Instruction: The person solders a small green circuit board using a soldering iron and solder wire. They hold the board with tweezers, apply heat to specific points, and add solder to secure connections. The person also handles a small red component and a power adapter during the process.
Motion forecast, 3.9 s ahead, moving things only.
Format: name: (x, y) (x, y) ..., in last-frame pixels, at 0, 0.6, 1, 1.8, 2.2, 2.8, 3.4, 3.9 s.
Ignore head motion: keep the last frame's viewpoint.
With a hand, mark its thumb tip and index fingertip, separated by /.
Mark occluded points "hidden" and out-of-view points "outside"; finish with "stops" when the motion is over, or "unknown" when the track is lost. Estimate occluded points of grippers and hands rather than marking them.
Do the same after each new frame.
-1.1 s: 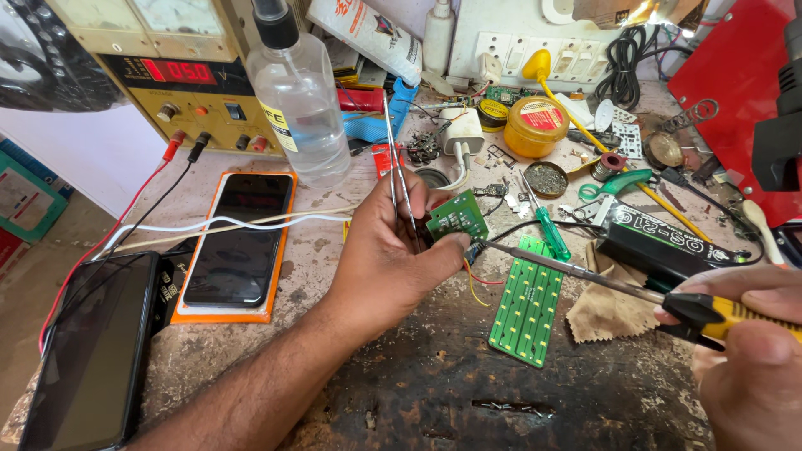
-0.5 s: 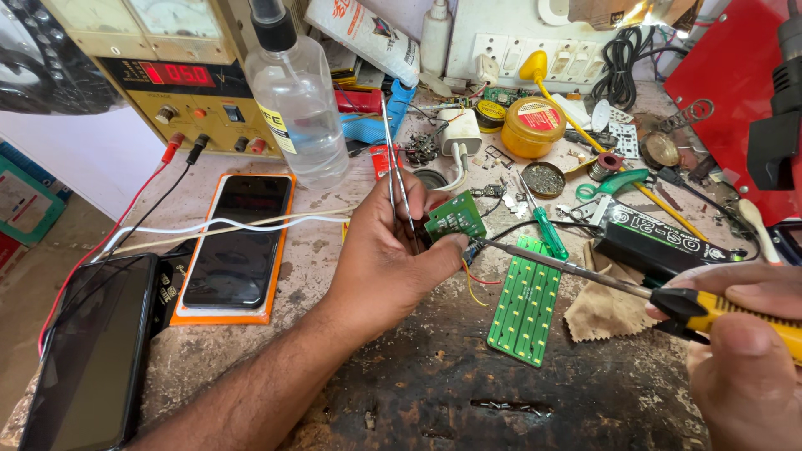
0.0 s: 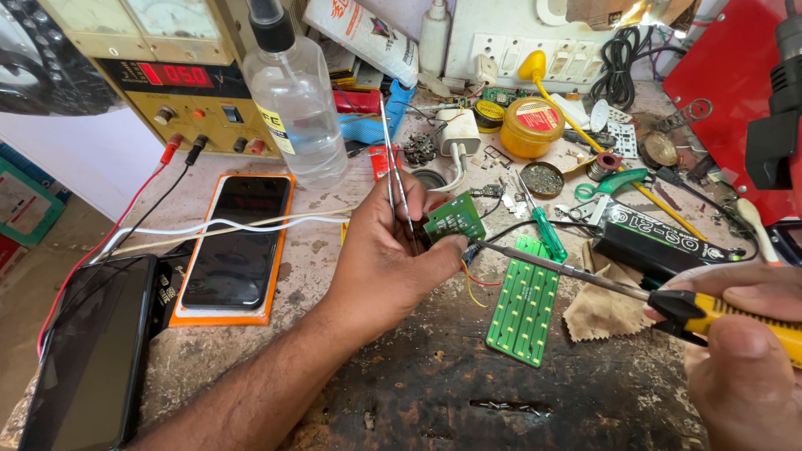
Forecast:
small green circuit board: (455, 220) (454, 221) (441, 209) (436, 206) (427, 204) (423, 182) (425, 174) (423, 172)
metal tweezers: (393, 173) (393, 173) (381, 166) (379, 164) (368, 159) (359, 145) (363, 142) (363, 138)
yellow soldering iron: (680, 307) (687, 306) (768, 202) (691, 155) (782, 149) (613, 127) (609, 116) (580, 140)
left hand: (462, 247)/(418, 214) (462, 247)/(418, 214) (449, 234)/(405, 203) (441, 232)/(404, 200) (432, 229)/(394, 202) (430, 203)/(387, 180) (432, 197)/(389, 173) (432, 196)/(389, 173)
right hand: (720, 310)/(689, 318) (730, 315)/(707, 309) (788, 216)/(762, 208) (668, 133)/(678, 153) outside/(798, 134) (614, 171)/(593, 145) (599, 159)/(600, 136) (530, 191)/(551, 153)

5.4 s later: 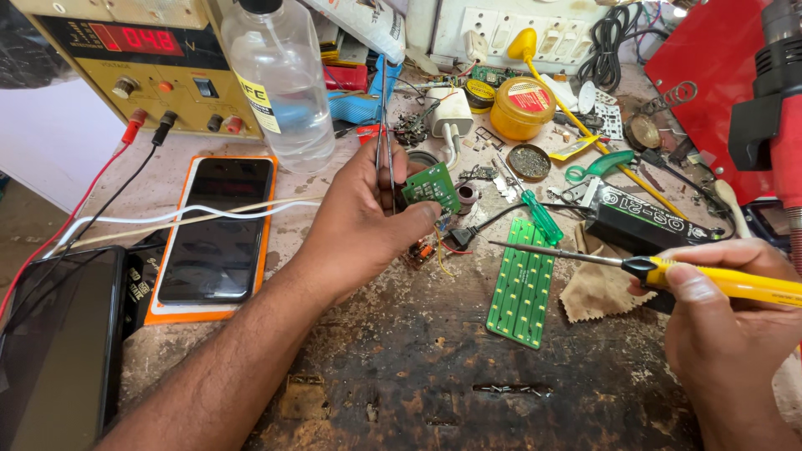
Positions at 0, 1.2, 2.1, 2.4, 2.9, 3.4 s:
small green circuit board: (431, 189) (438, 192) (444, 203) stops
metal tweezers: (383, 144) (392, 150) (403, 144) (404, 144) (403, 144) (396, 145)
yellow soldering iron: (652, 269) (692, 267) (672, 254) (669, 256) (664, 255) (664, 260)
left hand: (435, 213)/(403, 182) (444, 215)/(414, 184) (451, 228)/(414, 192) (449, 227)/(415, 192) (450, 227)/(415, 190) (447, 221)/(408, 190)
right hand: (683, 261)/(687, 272) (739, 278)/(719, 283) (729, 268)/(721, 251) (726, 265)/(718, 252) (720, 268)/(716, 254) (717, 283)/(713, 261)

